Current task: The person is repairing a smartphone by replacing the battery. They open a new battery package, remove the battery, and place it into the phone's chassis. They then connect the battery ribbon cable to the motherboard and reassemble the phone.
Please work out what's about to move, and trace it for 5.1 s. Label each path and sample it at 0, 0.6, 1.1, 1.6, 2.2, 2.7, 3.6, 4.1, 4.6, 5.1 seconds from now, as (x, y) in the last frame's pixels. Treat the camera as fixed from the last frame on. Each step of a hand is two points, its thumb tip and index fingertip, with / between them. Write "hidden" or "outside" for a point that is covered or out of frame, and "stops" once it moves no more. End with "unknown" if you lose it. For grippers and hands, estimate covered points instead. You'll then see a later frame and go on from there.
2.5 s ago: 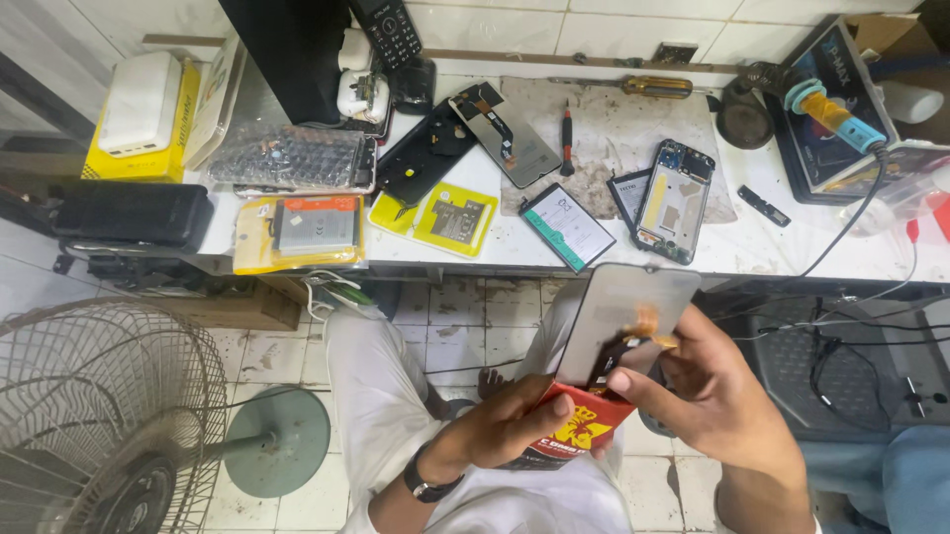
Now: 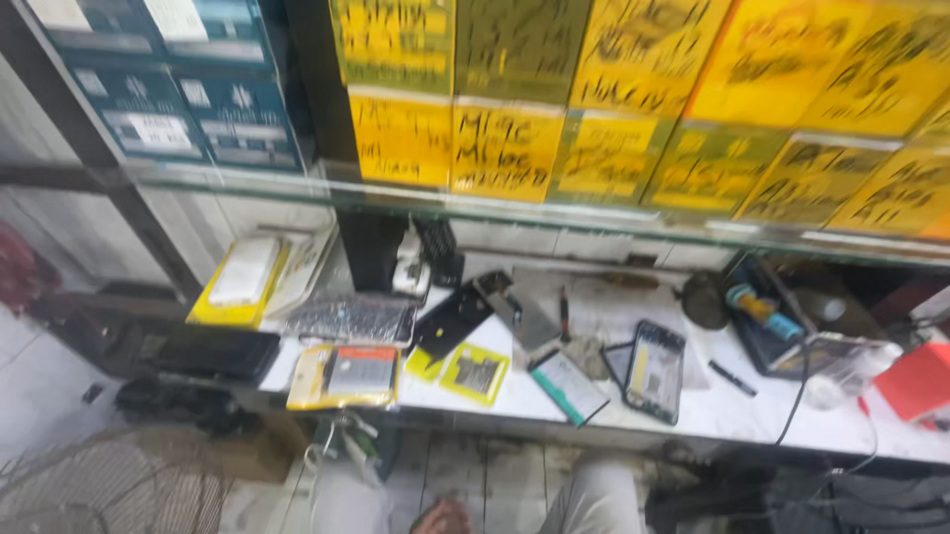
green and white phone battery: (568, 387) (567, 422) (603, 428) (622, 509) outside outside outside outside outside outside
yellow battery pouch with wing logo: (463, 371) (463, 371) (463, 371) (463, 371) (458, 444) outside outside outside outside outside
left hand: (450, 465)/(472, 471) outside (383, 504)/(386, 497) (402, 454)/(394, 455) (448, 483)/(443, 452) outside outside outside outside outside

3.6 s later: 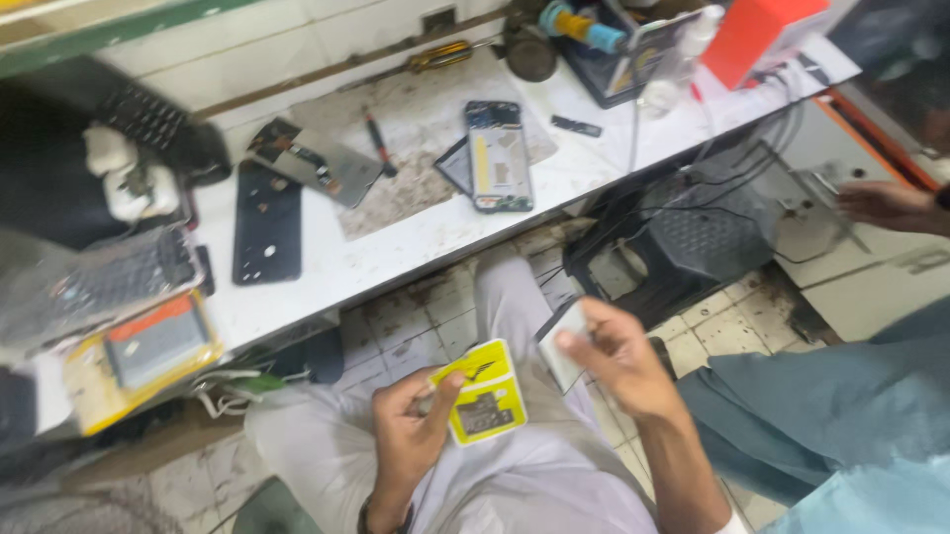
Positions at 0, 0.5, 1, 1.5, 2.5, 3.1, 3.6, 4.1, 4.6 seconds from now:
green and white phone battery: (566, 344) (569, 328) (540, 348) (555, 349) (560, 354) (569, 342) (558, 330) (552, 336) (595, 335)
yellow battery pouch with wing logo: (479, 392) (466, 420) (456, 416) (438, 409) (470, 338) (460, 326) (477, 355) (473, 364) (464, 393)
left hand: (455, 382)/(459, 376) (478, 391)/(470, 393) (507, 428)/(491, 391) (514, 398)/(472, 357) (485, 383)/(475, 363) (483, 375)/(473, 372) (502, 390)/(477, 328) (522, 393)/(474, 327) (521, 416)/(474, 342)
right hand: (550, 349)/(555, 338) (546, 349)/(561, 296) (513, 378)/(497, 344) (513, 365)/(505, 349) (512, 387)/(512, 376) (514, 361)/(519, 352) (517, 354)/(520, 351) (509, 356)/(509, 342) (541, 333)/(531, 283)

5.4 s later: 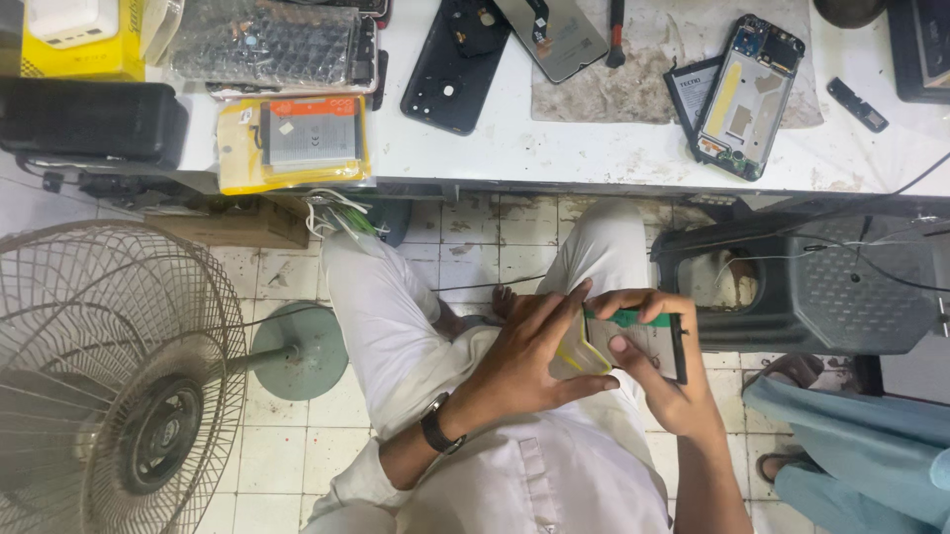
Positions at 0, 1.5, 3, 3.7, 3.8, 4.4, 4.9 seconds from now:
green and white phone battery: (638, 341) (566, 374) (320, 333) hidden hidden hidden hidden
yellow battery pouch with wing logo: (583, 350) (538, 414) (313, 329) outside outside hidden hidden
yellow packet with orange and gray battery: (295, 142) (295, 142) (258, 102) outside outside hidden hidden
left hand: (614, 395)/(587, 284) (519, 368)/(599, 421) (266, 310)/(304, 286) outside outside outside outside
right hand: (620, 344)/(643, 313) (569, 378)/(557, 350) (273, 140)/(222, 87) outside outside outside outside

